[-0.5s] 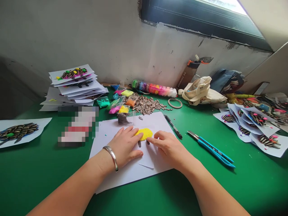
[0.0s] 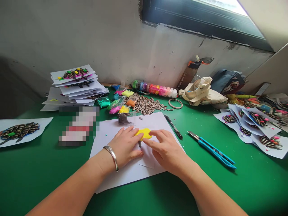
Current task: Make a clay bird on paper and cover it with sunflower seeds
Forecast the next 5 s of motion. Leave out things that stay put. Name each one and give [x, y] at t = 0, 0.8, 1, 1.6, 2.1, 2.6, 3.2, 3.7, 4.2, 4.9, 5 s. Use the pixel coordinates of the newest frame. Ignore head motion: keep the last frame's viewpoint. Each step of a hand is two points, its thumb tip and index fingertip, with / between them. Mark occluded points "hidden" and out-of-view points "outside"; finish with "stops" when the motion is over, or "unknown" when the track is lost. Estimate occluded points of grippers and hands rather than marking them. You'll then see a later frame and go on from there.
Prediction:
left hand: [141, 151]/[144, 138] [143, 152]/[143, 139] [143, 152]/[144, 138] [142, 152]/[145, 138] [143, 152]/[145, 138] [142, 153]/[144, 138] [142, 151]/[144, 138] [141, 150]/[145, 138] [141, 150]/[144, 138] [142, 149]/[144, 135] [138, 143]/[142, 132]
right hand: [154, 146]/[143, 141] [143, 153]/[139, 144] [144, 154]/[140, 148] [145, 156]/[141, 148] [145, 155]/[141, 149] [144, 156]/[140, 148] [145, 156]/[140, 147] [140, 160]/[137, 147] [141, 158]/[138, 144] [152, 143]/[148, 132] [154, 139]/[150, 131]

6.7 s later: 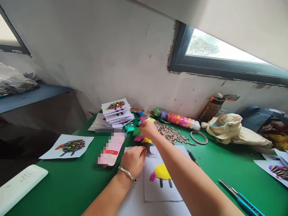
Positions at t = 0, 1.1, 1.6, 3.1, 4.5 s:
bag of light green clay: [138, 131] [167, 180] [164, 169] [166, 178] [164, 180]
left hand: [144, 149]/[146, 151] [176, 182]/[168, 181] [167, 167]/[163, 158] [172, 171]/[164, 178] [170, 166]/[165, 176]
right hand: [141, 127]/[140, 128] [173, 164]/[168, 155] [174, 167]/[172, 167] [174, 165]/[173, 172] [171, 171]/[168, 174]

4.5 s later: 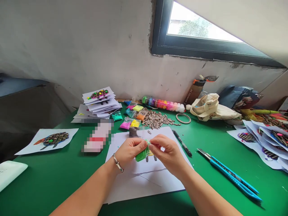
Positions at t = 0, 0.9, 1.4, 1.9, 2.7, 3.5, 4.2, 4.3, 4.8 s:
left hand: [149, 141]/[147, 152] [151, 143]/[146, 150] [153, 144]/[146, 152] [154, 145]/[147, 150] [153, 146]/[148, 150] [153, 146]/[149, 151] [151, 145]/[147, 150] stops
right hand: [150, 146]/[148, 149] [151, 148]/[148, 149] [153, 150]/[151, 150] [152, 148]/[151, 149] [151, 148]/[152, 152] [151, 147]/[151, 149] [148, 147]/[150, 150] [146, 146]/[151, 147] [155, 140]/[154, 144]

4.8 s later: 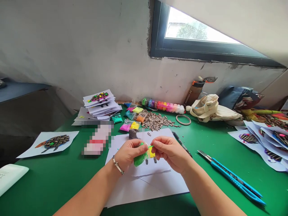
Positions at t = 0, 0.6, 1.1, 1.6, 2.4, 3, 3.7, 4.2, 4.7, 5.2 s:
bag of light green clay: [141, 156] [142, 156] [143, 157] [135, 144] [124, 127] [121, 130] stops
left hand: [151, 146]/[147, 150] [152, 147]/[149, 151] [153, 149]/[149, 154] [146, 134]/[141, 139] [139, 137]/[141, 130] [152, 133]/[152, 135] [146, 133]/[147, 138] [146, 133]/[147, 139] [143, 132]/[143, 136] [144, 134]/[142, 137]
right hand: [154, 142]/[153, 147] [153, 146]/[152, 147] [151, 149]/[151, 154] [158, 140]/[159, 145] [165, 129]/[160, 133] [158, 134]/[161, 142] [156, 142]/[150, 140] [156, 142]/[148, 140] [156, 141]/[150, 141] [158, 145]/[151, 146]

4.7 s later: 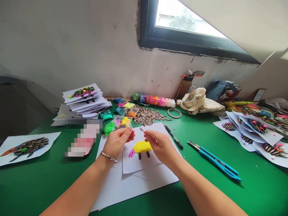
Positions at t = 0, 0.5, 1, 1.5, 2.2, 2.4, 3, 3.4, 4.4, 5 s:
small green clay piece: hidden [146, 141] hidden hidden [131, 154] stops
left hand: [135, 128]/[135, 133] [135, 130]/[134, 134] [137, 133]/[136, 137] [134, 129]/[136, 135] [133, 130]/[135, 135] [134, 130]/[135, 135] [134, 130]/[136, 135] [136, 131]/[137, 135] [138, 140]/[142, 138] [138, 141]/[142, 140]
right hand: [148, 137]/[143, 137] [150, 141]/[144, 143] [148, 139]/[147, 145] [135, 149]/[132, 155] [137, 152]/[127, 152] [136, 154]/[127, 156] [140, 151]/[129, 152] [156, 137]/[149, 133] [153, 155]/[147, 147] [150, 164]/[145, 151]

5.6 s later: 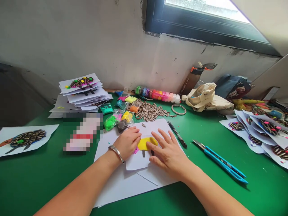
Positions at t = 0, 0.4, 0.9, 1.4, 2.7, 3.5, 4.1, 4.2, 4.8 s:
left hand: [140, 137]/[144, 137] [140, 137]/[144, 137] [140, 133]/[143, 134] [139, 132]/[141, 133] [135, 132]/[138, 134] [137, 137]/[140, 138] [137, 140]/[141, 138] [137, 140]/[141, 139] [138, 141]/[140, 141]
right hand: [151, 158]/[147, 145] [155, 148]/[152, 139] [165, 141]/[164, 141] [166, 138]/[166, 140] [162, 134]/[158, 130] [142, 143]/[140, 145] stops

